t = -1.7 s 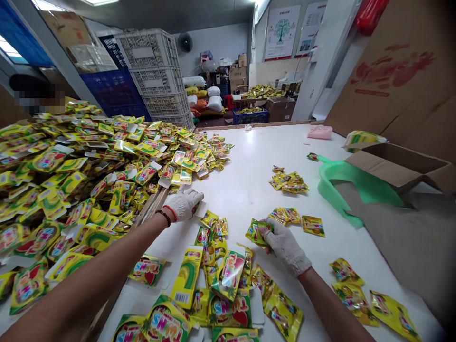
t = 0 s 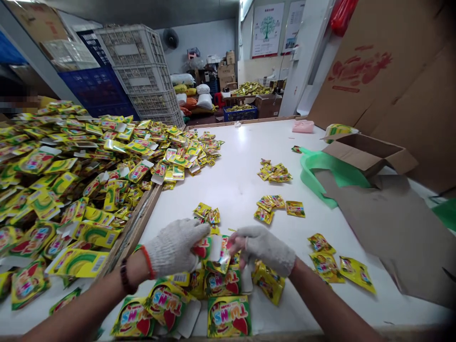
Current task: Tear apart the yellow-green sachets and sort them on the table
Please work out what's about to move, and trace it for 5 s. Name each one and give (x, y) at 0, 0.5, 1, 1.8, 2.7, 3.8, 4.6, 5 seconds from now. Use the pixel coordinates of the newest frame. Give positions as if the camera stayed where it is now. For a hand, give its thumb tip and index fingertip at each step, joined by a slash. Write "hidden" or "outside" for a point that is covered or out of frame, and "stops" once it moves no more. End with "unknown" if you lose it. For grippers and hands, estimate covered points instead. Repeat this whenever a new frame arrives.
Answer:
yellow-green watermelon candy box: (203, 248) (151, 274) hidden hidden hidden hidden hidden hidden
yellow-green watermelon candy box: hidden hidden hidden hidden (239, 217) (231, 244) (231, 244) (195, 262)
bunch of small yellow sachets: (271, 202) (267, 204) (260, 208) (239, 219) (252, 221) (244, 238) hidden hidden
small yellow-green sachet: (202, 211) (203, 212) (223, 211) hidden hidden hidden hidden hidden
left hand: (193, 256)/(205, 240) (203, 224)/(198, 221) (222, 213)/(217, 208) (187, 188)/(191, 179) (233, 235)/(236, 216) (215, 253)/(224, 231) (218, 255)/(223, 232) (196, 240)/(196, 226)
right hand: (238, 238)/(231, 239) (269, 206)/(270, 204) (260, 213)/(260, 211) (238, 218)/(236, 218) (250, 217)/(243, 215) (242, 238)/(236, 236) (235, 245)/(227, 244) (252, 209)/(251, 211)

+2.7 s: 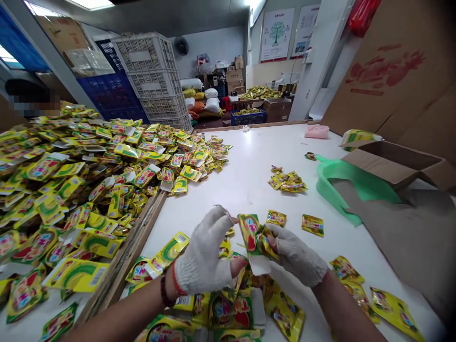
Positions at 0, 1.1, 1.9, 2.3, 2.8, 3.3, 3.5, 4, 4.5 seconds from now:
yellow-green watermelon candy box: (250, 234) (240, 264) (240, 266) (198, 283) (195, 272) stops
yellow-green watermelon candy box: hidden hidden hidden (219, 201) (219, 201) (219, 201) (219, 201) (219, 201) (235, 218)
bunch of small yellow sachets: (268, 242) (258, 266) hidden hidden hidden hidden hidden hidden hidden
bunch of small yellow sachets: (276, 219) (276, 219) (276, 219) (273, 221) (277, 222) (246, 228) (234, 238) (247, 230) (264, 213)
small yellow-green sachet: hidden hidden hidden hidden hidden (195, 206) (223, 233) hidden hidden
left hand: (246, 260)/(248, 234) (222, 275)/(234, 249) (227, 278)/(233, 250) (203, 260)/(202, 241) (156, 184)/(154, 183) (191, 206)/(193, 203) (222, 236)/(223, 231) (235, 213)/(231, 217) (235, 208)/(235, 213)
right hand: (265, 237)/(255, 232) (255, 261)/(248, 257) (249, 272)/(238, 267) (264, 223)/(263, 224) (276, 220)/(274, 214) (246, 223)/(244, 219) (235, 234)/(231, 232) (249, 229)/(246, 225) (267, 214)/(263, 210)

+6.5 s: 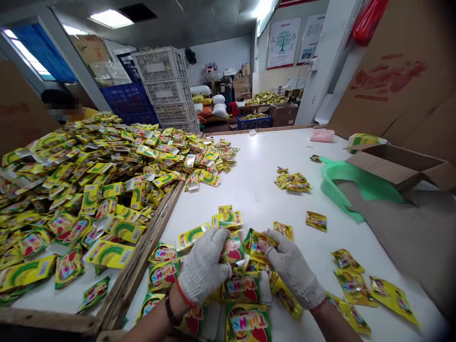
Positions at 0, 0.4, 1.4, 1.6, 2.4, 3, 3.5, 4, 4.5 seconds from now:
yellow-green watermelon candy box: (232, 250) (244, 272) (248, 289) (253, 298) (256, 314) (256, 314) (260, 318) (261, 316) (197, 219)
bunch of small yellow sachets: (257, 245) (265, 260) hidden hidden hidden hidden hidden hidden hidden
left hand: (221, 262)/(230, 237) (224, 283)/(243, 257) (238, 293)/(250, 258) (254, 303)/(253, 276) (247, 303)/(243, 289) (248, 315)/(243, 284) (251, 325)/(252, 291) (250, 321)/(252, 294) outside
right hand: (258, 240)/(256, 237) (263, 259)/(257, 259) (255, 305)/(253, 316) unknown

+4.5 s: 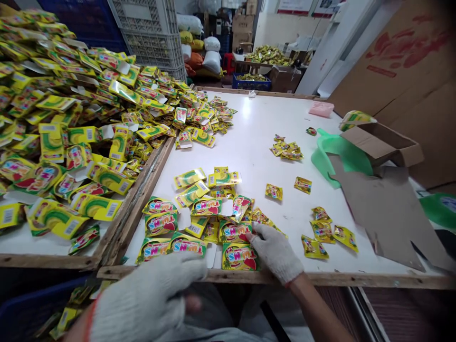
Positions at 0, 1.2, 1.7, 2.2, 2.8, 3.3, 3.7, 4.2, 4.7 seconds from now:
yellow-green watermelon candy box: (239, 256) hidden hidden (240, 257) (249, 247) (242, 250) (242, 254) (244, 252) (243, 250)
yellow-green watermelon candy box: (236, 232) hidden (253, 256) hidden hidden hidden hidden hidden hidden

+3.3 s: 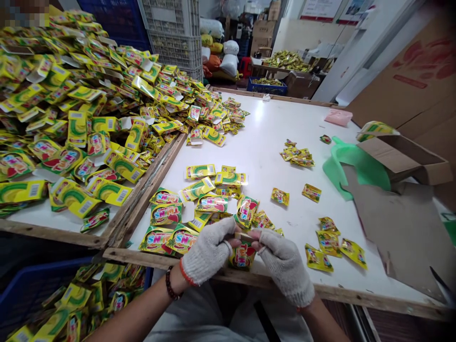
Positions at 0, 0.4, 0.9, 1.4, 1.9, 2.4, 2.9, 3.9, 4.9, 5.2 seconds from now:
yellow-green watermelon candy box: (212, 203) (212, 203) (212, 203) (212, 203) (212, 203) (212, 203) (212, 203) (212, 203) (221, 204) (244, 233)
yellow-green watermelon candy box: (243, 249) (242, 252) (245, 251) (244, 249) (111, 210) stops
yellow-green watermelon candy box: (247, 211) (247, 211) (247, 211) (247, 211) (246, 234) (244, 246) (242, 249) (239, 252) (214, 218) (207, 208)
left hand: (239, 240)/(240, 235) (242, 242)/(241, 246) (238, 254)/(241, 247) (236, 244)/(239, 249) (238, 247)/(236, 230) (236, 247)/(237, 230) (237, 243)/(237, 239) (238, 243)/(236, 249) (214, 209)/(225, 197) (239, 228)/(240, 211)
right hand: (255, 243)/(248, 232) (254, 245)/(246, 240) (258, 255)/(249, 241) (256, 246)/(246, 241) (261, 224)/(253, 218) (260, 246)/(259, 237) (254, 249)/(255, 222) (254, 249)/(243, 238) (176, 309)/(172, 286) (254, 238)/(262, 237)

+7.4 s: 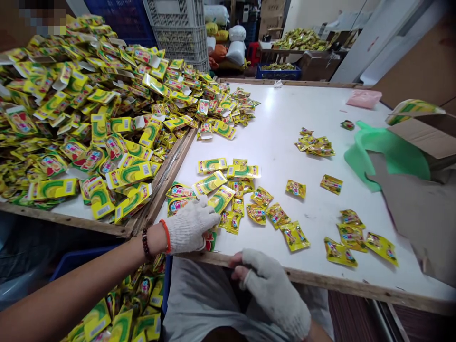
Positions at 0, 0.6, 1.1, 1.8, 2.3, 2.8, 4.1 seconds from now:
yellow-green watermelon candy box: (205, 239) (219, 228) (258, 238) (257, 242) (258, 252) (227, 170) (227, 170)
yellow-green watermelon candy box: (178, 230) (178, 230) (178, 230) (178, 230) (178, 230) (183, 234) (248, 242)
left hand: (204, 236)/(212, 229) (215, 224)/(213, 226) (249, 238)/(252, 229) (259, 233)/(261, 234) (245, 264)/(256, 252) (176, 232)/(189, 224) (246, 227)/(244, 230)
right hand: (237, 270)/(229, 265) (256, 245)/(254, 238) (270, 237)/(264, 228) (266, 233)/(259, 229) (278, 258)/(259, 246) (196, 308)/(185, 283) (256, 231)/(249, 227)

